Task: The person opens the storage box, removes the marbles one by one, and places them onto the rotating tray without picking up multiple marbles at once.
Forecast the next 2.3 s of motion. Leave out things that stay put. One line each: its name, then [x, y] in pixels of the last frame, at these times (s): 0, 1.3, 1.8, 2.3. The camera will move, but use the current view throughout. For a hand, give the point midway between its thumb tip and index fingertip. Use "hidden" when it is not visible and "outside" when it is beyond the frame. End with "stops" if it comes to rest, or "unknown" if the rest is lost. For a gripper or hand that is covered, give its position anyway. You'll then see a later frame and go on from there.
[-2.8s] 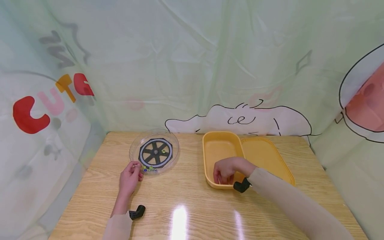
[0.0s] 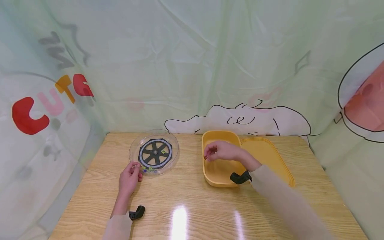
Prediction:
small red marble: [205, 157] [168, 154] [167, 155] hidden
right hand: [214, 159] [177, 156] [177, 155] [184, 152]

